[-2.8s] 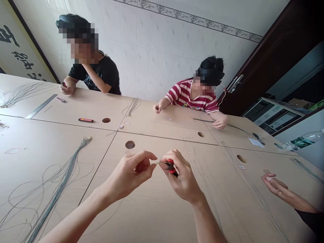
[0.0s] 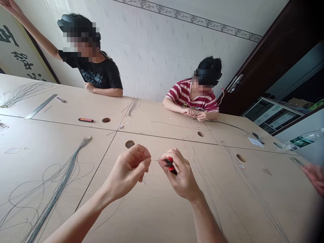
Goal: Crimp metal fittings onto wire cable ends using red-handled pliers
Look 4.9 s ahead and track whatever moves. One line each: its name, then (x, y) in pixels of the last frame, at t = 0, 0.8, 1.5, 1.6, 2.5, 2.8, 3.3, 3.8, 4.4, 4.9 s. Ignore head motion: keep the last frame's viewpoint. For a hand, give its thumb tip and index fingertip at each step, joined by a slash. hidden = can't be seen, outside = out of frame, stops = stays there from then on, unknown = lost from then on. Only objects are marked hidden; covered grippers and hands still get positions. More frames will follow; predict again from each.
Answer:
red-handled pliers: (170, 165) (169, 165) (167, 165) (167, 165) (171, 163) (168, 163) (174, 162) (174, 159) (171, 162) (172, 164)
left hand: (149, 162)/(148, 165) (150, 159)/(151, 167) (153, 160)/(153, 169) (152, 160)/(153, 170) (151, 160)/(150, 168) (150, 158)/(149, 167) (154, 162)/(152, 171) (152, 162)/(150, 171) (154, 169)/(152, 177) (150, 164)/(149, 171)
right hand: (164, 163)/(163, 166) (164, 163)/(162, 166) (161, 163)/(160, 168) (160, 163)/(159, 169) (160, 160)/(163, 168) (157, 160)/(159, 168) (163, 158)/(167, 166) (164, 157)/(161, 160) (160, 162)/(163, 170) (160, 162)/(162, 167)

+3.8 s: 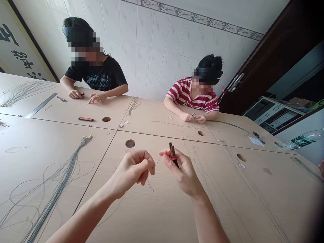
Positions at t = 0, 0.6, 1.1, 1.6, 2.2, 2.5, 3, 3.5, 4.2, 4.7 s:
red-handled pliers: (174, 158) (171, 162) (172, 163) (169, 165) (177, 161) (182, 159) (185, 161) (180, 161) (190, 164) (187, 164)
thin wire cable with metal fitting: (122, 201) (122, 201) (121, 201) (124, 196) (133, 188) (145, 178) (157, 175) (151, 156) (165, 158) (153, 147)
left hand: (152, 161)/(150, 170) (153, 169)/(152, 176) (150, 164)/(149, 171) (152, 158)/(150, 168) (156, 160)/(156, 167) (155, 175)/(156, 170) (177, 173)/(180, 178) (74, 154)/(133, 136) (168, 145)/(169, 163) (118, 133)/(153, 126)
right hand: (164, 156)/(161, 159) (160, 161)/(163, 170) (160, 161)/(161, 167) (160, 163)/(165, 171) (169, 157)/(171, 163) (174, 154)/(176, 162) (177, 156)/(176, 161) (178, 162)/(174, 162) (183, 160)/(182, 162) (183, 164)/(181, 165)

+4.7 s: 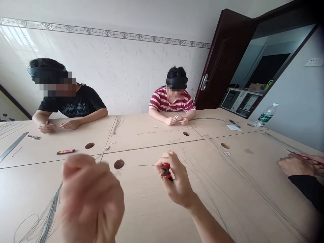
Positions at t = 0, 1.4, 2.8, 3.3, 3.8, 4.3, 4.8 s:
red-handled pliers: (167, 171) (166, 170) (155, 174) (156, 174) (163, 177) (165, 184) (163, 190)
thin wire cable with metal fitting: (129, 165) (154, 166) (141, 173) (141, 173) (144, 181) (141, 204) (139, 203)
left hand: (86, 164)/(124, 146) (148, 164)/(148, 173) (135, 173)/(133, 178) (136, 173)/(134, 178) (141, 185)/(132, 195) (130, 162)/(128, 176) (131, 167)/(119, 184)
right hand: (165, 172)/(160, 174) (164, 166)/(158, 170) (157, 177)/(149, 179) (158, 176)/(150, 180) (167, 178)/(159, 181) (170, 185)/(160, 188) (168, 190)/(161, 195)

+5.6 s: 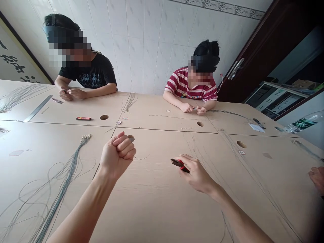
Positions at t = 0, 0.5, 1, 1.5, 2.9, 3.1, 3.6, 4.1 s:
red-handled pliers: (181, 165) (183, 159) (167, 172) (165, 178) (171, 181) (173, 181) (183, 178) (226, 179)
thin wire cable with metal fitting: (138, 159) (148, 167) (148, 171) (148, 177) (154, 178) (156, 178) (166, 171) (195, 178)
left hand: (125, 136)/(113, 148) (131, 139)/(120, 152) (135, 139)/(123, 154) (136, 141)/(124, 156) (144, 142)/(133, 159) (147, 143)/(135, 159) (151, 143)/(141, 161) (191, 165)/(197, 164)
right hand: (180, 167)/(173, 167) (170, 156)/(171, 160) (151, 173)/(153, 173) (149, 179)/(158, 186) (155, 179)/(160, 187) (158, 178)/(163, 186) (169, 174)/(173, 183) (212, 175)/(214, 182)

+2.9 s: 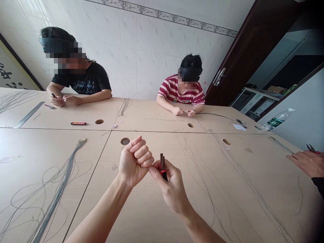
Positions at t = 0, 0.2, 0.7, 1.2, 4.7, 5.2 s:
red-handled pliers: (164, 169) (166, 169) (173, 167) (209, 166) (172, 125) (171, 126)
thin wire cable with metal fitting: (149, 168) (151, 168) (159, 162) (185, 168) hidden hidden
left hand: (140, 140)/(131, 153) (142, 140)/(132, 153) (146, 140)/(138, 154) (180, 156)/(185, 156) unknown
right hand: (150, 168)/(154, 175) (153, 167)/(157, 175) (162, 164)/(165, 172) (198, 164)/(200, 171) (171, 129)/(173, 128) (169, 130)/(170, 128)

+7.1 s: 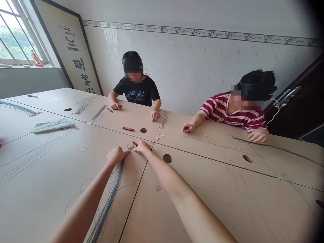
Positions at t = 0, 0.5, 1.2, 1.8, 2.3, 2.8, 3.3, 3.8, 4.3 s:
red-handled pliers: (136, 144) (139, 146) (144, 150) (199, 142) outside outside (301, 156) (234, 154) (235, 164)
thin wire cable with metal fitting: hidden hidden (112, 191) (141, 147) (186, 144) (216, 176) (250, 212) (239, 201) (231, 199)
left hand: (126, 152)/(122, 153) (127, 151)/(122, 154) (133, 166)/(129, 155) (133, 165)/(129, 154) (132, 163)/(130, 152) unknown
right hand: (135, 148)/(138, 146) (138, 152)/(139, 150) (142, 157)/(144, 154) (194, 148)/(195, 147) outside outside (286, 173)/(285, 171) (224, 161)/(224, 161) (225, 162)/(219, 167)

